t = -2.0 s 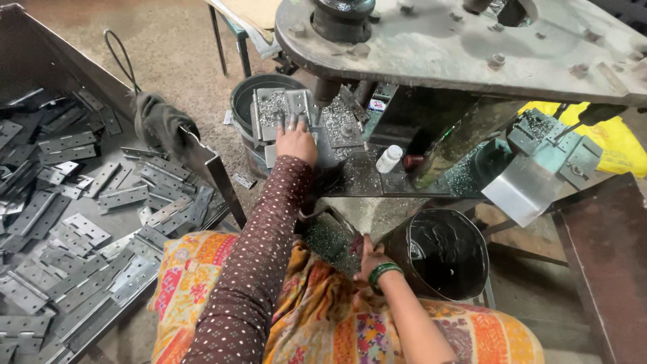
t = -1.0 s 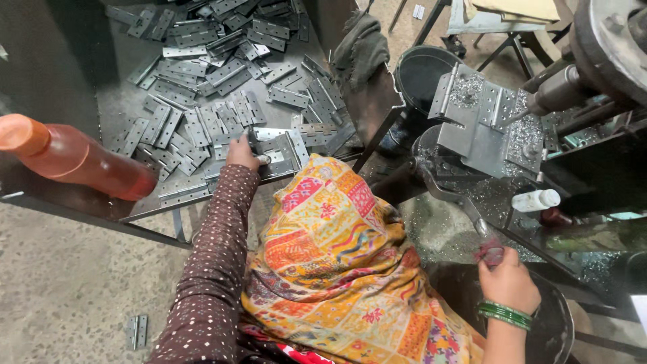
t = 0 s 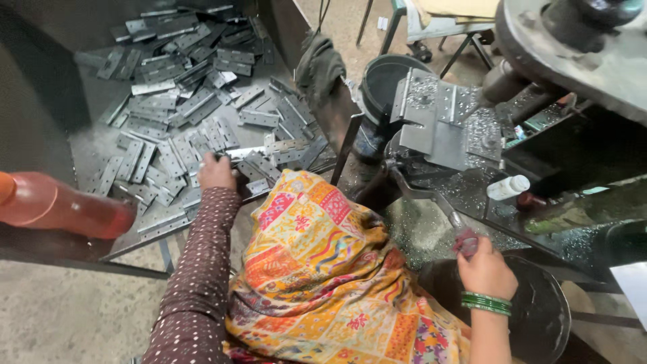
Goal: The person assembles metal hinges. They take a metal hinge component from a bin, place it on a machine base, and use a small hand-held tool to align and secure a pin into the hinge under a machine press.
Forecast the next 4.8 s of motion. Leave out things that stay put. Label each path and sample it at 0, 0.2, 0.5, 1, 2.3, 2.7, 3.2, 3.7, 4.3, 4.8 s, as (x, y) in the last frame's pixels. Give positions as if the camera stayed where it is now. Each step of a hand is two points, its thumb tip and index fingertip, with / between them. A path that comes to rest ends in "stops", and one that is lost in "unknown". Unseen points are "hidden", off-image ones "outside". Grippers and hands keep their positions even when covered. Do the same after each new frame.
bent metal lever with maroon grip: (454, 218) (459, 221) (455, 225) (455, 221) (436, 226) (434, 230) (435, 230) (453, 222) stops
steel hinge: (454, 103) (454, 103) (454, 103) (454, 103) (455, 79) hidden hidden hidden hidden hidden
steel hinge: (228, 165) (225, 145) (322, 108) (444, 147) (448, 115) (447, 106) (450, 98) (446, 143) (448, 138) (450, 147)
left hand: (235, 171)/(229, 163) (219, 154)/(207, 148) (300, 122)/(303, 104) (432, 172)/(434, 147) (442, 146)/(432, 147) (439, 140)/(433, 141) (441, 129)/(437, 132) (431, 183)/(439, 169) (457, 156)/(458, 143) (453, 170)/(446, 147)
right hand: (459, 253)/(483, 241) (462, 256)/(485, 246) (459, 256)/(479, 249) (457, 256)/(478, 248) (422, 272)/(456, 247) (423, 280)/(452, 253) (421, 283)/(454, 250) (453, 259)/(476, 251) stops

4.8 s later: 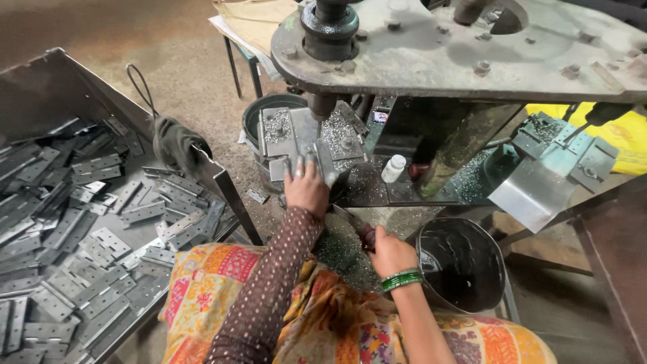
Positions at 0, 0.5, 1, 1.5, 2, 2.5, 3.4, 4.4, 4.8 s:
bent metal lever with maroon grip: (354, 220) (348, 231) (348, 231) (351, 233) (350, 236) (351, 222) (358, 211) (354, 221) (352, 222)
steel hinge: (317, 160) (306, 146) (303, 136) (304, 128) (303, 122) (296, 108) hidden hidden hidden
steel hinge: hidden hidden hidden hidden hidden hidden (113, 284) (317, 158) (317, 160)
left hand: (328, 178)/(316, 160) (310, 168)/(305, 160) (311, 162)/(308, 167) (309, 155)/(306, 161) (310, 150)/(308, 150) (291, 141)/(289, 132) (114, 299)/(94, 285) (310, 178)/(308, 153) (317, 173)/(313, 158)
right hand: (369, 252)/(381, 237) (356, 283)/(368, 243) (355, 278)/(371, 240) (355, 282)/(373, 242) (354, 286)/(372, 243) (365, 253)/(376, 237) (379, 242)/(393, 222) (367, 251)/(381, 238) (367, 252)/(379, 238)

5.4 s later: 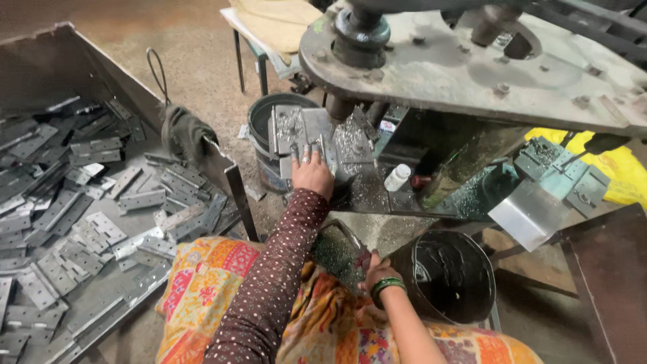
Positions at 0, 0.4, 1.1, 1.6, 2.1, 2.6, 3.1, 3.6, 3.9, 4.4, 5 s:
bent metal lever with maroon grip: (354, 238) (354, 236) (353, 239) (352, 237) (361, 225) (362, 225) (360, 227) (352, 236) (357, 230) (356, 233) (355, 236)
steel hinge: (318, 150) (316, 137) (316, 130) (314, 124) (337, 183) (317, 156) (329, 166) (319, 149) (317, 140) (315, 138) (315, 123)
left hand: (324, 163)/(320, 156) (327, 151)/(319, 150) (319, 163)/(317, 168) (320, 153)/(317, 153) (330, 205)/(328, 184) (320, 175)/(327, 161) (327, 188)/(322, 175) (321, 169)/(314, 165) (323, 166)/(319, 165) (320, 163)/(317, 160) (317, 154)/(316, 157)
right hand: (360, 284)/(378, 253) (364, 261)/(383, 253) (358, 294)/(379, 259) (358, 290)/(378, 254) (373, 255)/(389, 241) (371, 255)/(388, 244) (372, 257)/(386, 240) (357, 281)/(378, 251) (365, 273)/(382, 252) (365, 270)/(386, 249) (359, 282)/(377, 247)

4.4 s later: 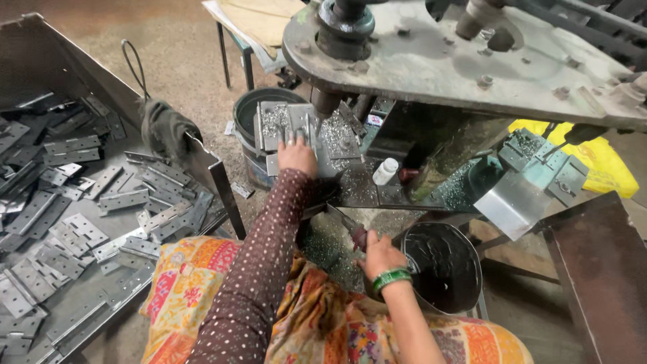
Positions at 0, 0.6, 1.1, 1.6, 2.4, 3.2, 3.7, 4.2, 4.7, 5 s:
steel hinge: (305, 127) (304, 112) (303, 114) hidden hidden hidden hidden hidden hidden hidden
steel hinge: hidden hidden hidden hidden (119, 192) (318, 156) (311, 138) (310, 132) (307, 122) (306, 120)
left hand: (310, 153)/(307, 150) (307, 144)/(306, 147) (309, 140)/(305, 131) (204, 188)/(187, 175) (110, 211)/(106, 192) (319, 174)/(313, 156) (313, 161)/(308, 154) (314, 155)/(310, 159) (310, 153)/(308, 156) (310, 144)/(309, 145)
right hand: (357, 259)/(378, 238) (352, 271)/(369, 236) (363, 250)/(376, 236) (369, 241)/(382, 224) (370, 242)/(383, 226) (366, 249)/(378, 233) (351, 276)/(370, 237) (352, 282)/(369, 243) (350, 283)/(369, 244) (359, 267)/(377, 234)

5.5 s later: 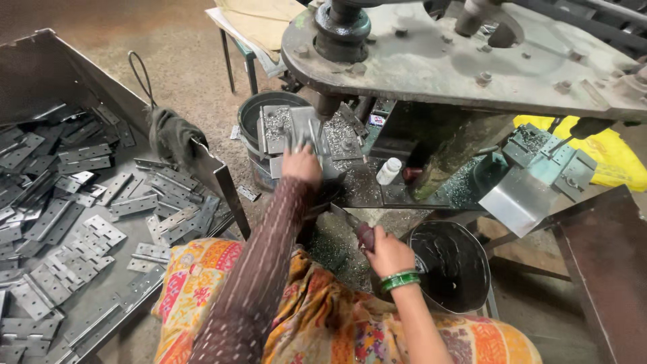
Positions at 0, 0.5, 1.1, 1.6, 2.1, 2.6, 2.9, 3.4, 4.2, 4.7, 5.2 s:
bent metal lever with maroon grip: (352, 220) (354, 218) (353, 219) (351, 226) (350, 228) (349, 225) (347, 230) (348, 231) (346, 224) (353, 209) (364, 213)
steel hinge: (306, 136) (312, 151) (312, 163) (311, 145) (310, 143) (308, 136) (307, 134) (306, 124) (299, 112) hidden hidden
left hand: (314, 167)/(314, 169) (322, 160)/(320, 154) (319, 191)/(306, 168) (315, 157)/(308, 149) (316, 158)/(309, 151) (314, 158)/(311, 159) (316, 157)/(311, 160) (309, 157)/(309, 157) (294, 146)/(297, 133) (167, 189)/(147, 176) (129, 248)/(94, 219)
right hand: (367, 254)/(379, 239) (369, 239)/(382, 233) (368, 246)/(379, 233) (358, 262)/(373, 241) (360, 254)/(379, 245) (361, 265)/(374, 236) (354, 279)/(371, 237) (353, 280)/(370, 238) (362, 254)/(374, 240) (375, 241)/(386, 222) (384, 245)/(394, 224)

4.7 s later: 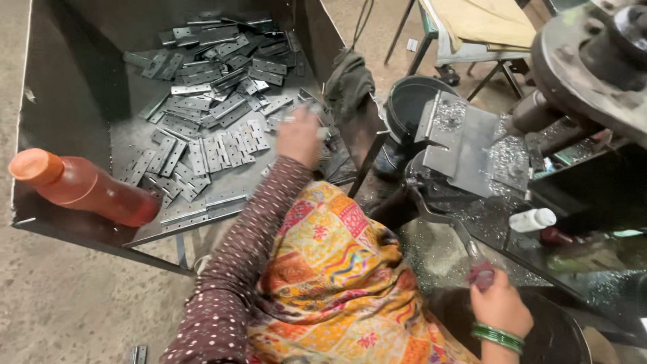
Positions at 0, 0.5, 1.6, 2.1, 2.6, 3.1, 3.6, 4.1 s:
bent metal lever with maroon grip: (467, 241) (473, 251) (466, 256) (469, 253) (468, 256) (464, 256) (446, 258) (450, 259)
steel hinge: hidden (246, 120) (430, 139) (475, 182) (472, 178) (468, 163) (463, 161) (472, 151)
left hand: (324, 130)/(316, 111) (260, 159)/(249, 123) (408, 165)/(425, 157) (461, 207)/(466, 185) (473, 210)/(461, 188) (468, 185)/(459, 178) (458, 183)/(454, 176) (459, 177)/(455, 174)
right hand: (473, 285)/(496, 275) (478, 294)/(501, 281) (464, 292)/(487, 287) (465, 292)/(489, 285) (464, 293)/(485, 286) (463, 292)/(483, 288) (428, 305)/(461, 291) (429, 305)/(466, 284)

